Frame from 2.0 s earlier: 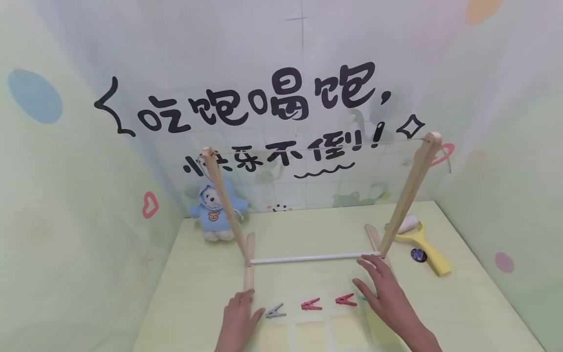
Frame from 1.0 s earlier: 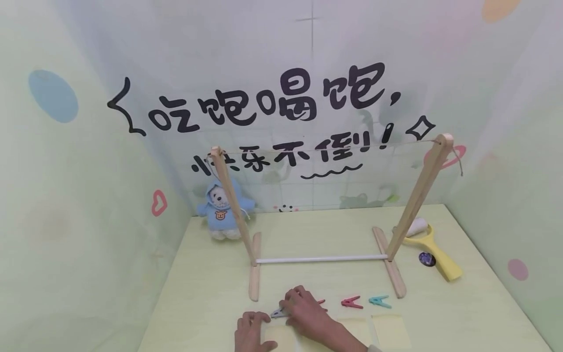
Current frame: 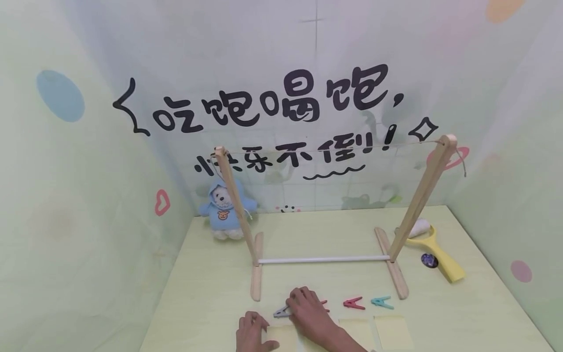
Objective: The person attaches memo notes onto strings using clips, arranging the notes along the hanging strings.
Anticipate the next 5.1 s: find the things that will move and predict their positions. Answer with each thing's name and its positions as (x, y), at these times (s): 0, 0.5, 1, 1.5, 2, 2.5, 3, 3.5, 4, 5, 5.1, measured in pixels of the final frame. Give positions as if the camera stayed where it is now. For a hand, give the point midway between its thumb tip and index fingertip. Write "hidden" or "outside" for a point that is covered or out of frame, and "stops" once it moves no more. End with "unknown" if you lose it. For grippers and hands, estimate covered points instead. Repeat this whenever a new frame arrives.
gray clothespin: (282, 312) (285, 307) (288, 301) (299, 253) (295, 186) (293, 143) (286, 144) (278, 147) (272, 150) (267, 156) (267, 156)
yellow memo note: (283, 339) (282, 338) (280, 314) (277, 288) (274, 218) (277, 183) (277, 172) stops
right hand: (291, 314) (289, 308) (290, 301) (300, 255) (298, 188) (297, 135) (287, 137) (277, 139) (271, 144) (331, 166) (339, 181)

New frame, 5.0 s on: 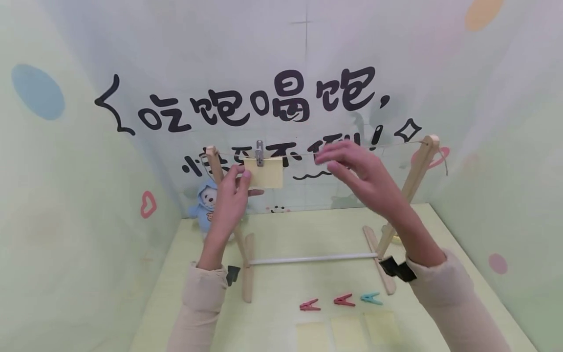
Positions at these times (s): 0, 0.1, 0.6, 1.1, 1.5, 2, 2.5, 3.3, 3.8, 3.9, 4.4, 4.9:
red clothespin: (309, 306) (309, 306) (309, 306) (309, 306) (309, 306) (310, 304) (309, 303) (310, 303) (311, 300) (311, 299) (316, 295) (321, 293)
yellow memo note: (311, 337) (311, 337) (311, 337) (311, 337) (311, 337) (311, 337) (313, 334) (312, 333) (307, 323) (307, 322) (306, 319) (311, 322)
left hand: (252, 173) (252, 174) (254, 196) (294, 299) (300, 323) (302, 329) (303, 336) (301, 334) (296, 325) (296, 325) (298, 323) (301, 323)
right hand: (323, 165) (331, 180) (350, 263) (343, 295) (321, 306) (315, 309) (317, 312) (317, 308) (316, 301) (315, 299) (316, 294) (321, 290)

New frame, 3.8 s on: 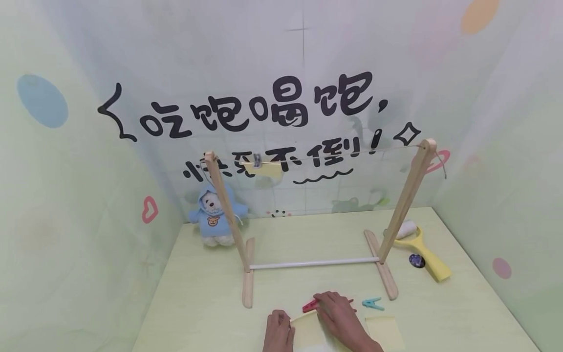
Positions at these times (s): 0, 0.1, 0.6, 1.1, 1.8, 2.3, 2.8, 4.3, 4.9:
red clothespin: (311, 305) (311, 304) (315, 300) (320, 298) (335, 245) (339, 188) (322, 149) (304, 154) (304, 157)
yellow memo note: (307, 329) (307, 328) (306, 324) (310, 327) (308, 287) (307, 220) (308, 185) (307, 177) (304, 180)
left hand: (296, 331) (296, 330) (298, 328) (301, 328) (298, 285) (296, 220) (295, 185) (293, 175) (290, 176)
right hand: (316, 306) (316, 304) (316, 299) (321, 295) (337, 243) (346, 182) (329, 138) (306, 146) (307, 146)

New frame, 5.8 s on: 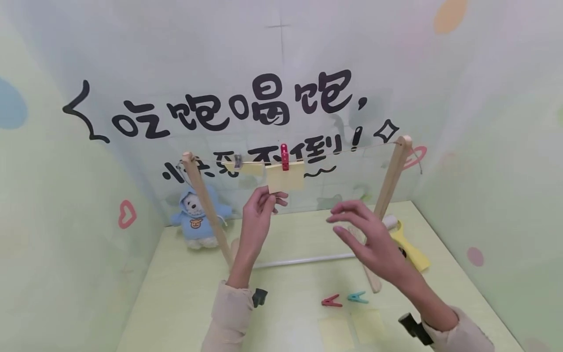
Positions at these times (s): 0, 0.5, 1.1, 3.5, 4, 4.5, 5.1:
red clothespin: (331, 301) (331, 301) (331, 301) (335, 297) (339, 296) (344, 289) (350, 227)
yellow memo note: (335, 334) (335, 334) (335, 334) hidden (327, 315) (325, 310) (328, 255)
left hand: (278, 193) (295, 266) (325, 318) unknown
right hand: (334, 227) (341, 285) (342, 302) (338, 298) (337, 296) (341, 293) (352, 229)

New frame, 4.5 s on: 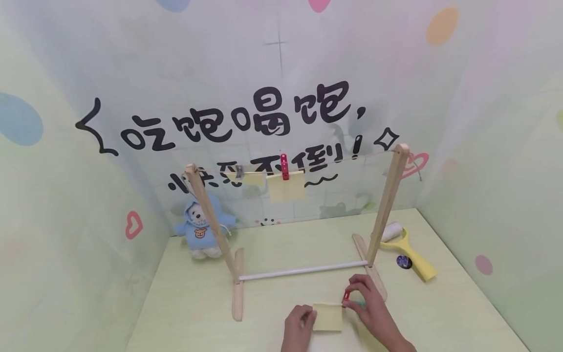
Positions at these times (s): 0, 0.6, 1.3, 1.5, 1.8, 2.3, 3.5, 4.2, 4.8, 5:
red clothespin: (347, 296) (348, 232) (335, 158) (332, 149) (327, 153) (323, 158) (320, 162) stops
yellow memo note: (327, 318) (327, 260) (327, 197) (327, 191) (327, 186) (327, 187) (326, 188) (327, 182) stops
left hand: (318, 314) (317, 259) (317, 197) (317, 190) (316, 185) (316, 184) (313, 186) (322, 198) (332, 210) (345, 252)
right hand: (344, 301) (351, 235) (339, 152) (336, 142) (330, 144) (326, 152) (326, 156) (396, 190) (385, 276) (383, 289)

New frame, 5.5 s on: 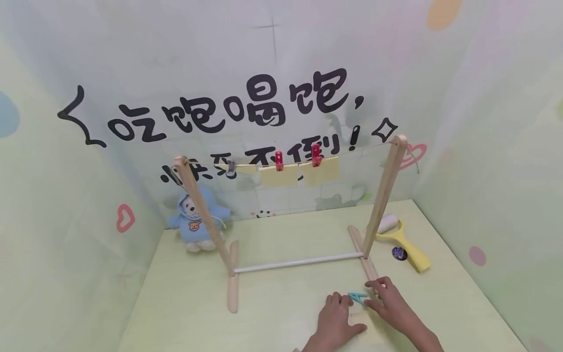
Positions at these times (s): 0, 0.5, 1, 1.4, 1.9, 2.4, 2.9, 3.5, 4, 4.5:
teal clothespin: (358, 297) (356, 297) (357, 298) (358, 297) (360, 297) (368, 296) (375, 282) (373, 186) (366, 138) (367, 138)
yellow memo note: (370, 328) (370, 328) (368, 329) (367, 329) (366, 330) (364, 329) (371, 326) (365, 214) (367, 175) (365, 172)
left hand: (362, 317) (364, 326) (363, 330) (360, 330) (356, 322) (358, 321) (363, 315) (351, 212) (352, 174) (351, 170)
right hand: (366, 295) (364, 300) (367, 302) (368, 302) (370, 299) (374, 288) (377, 275) (374, 179) (365, 130) (368, 131)

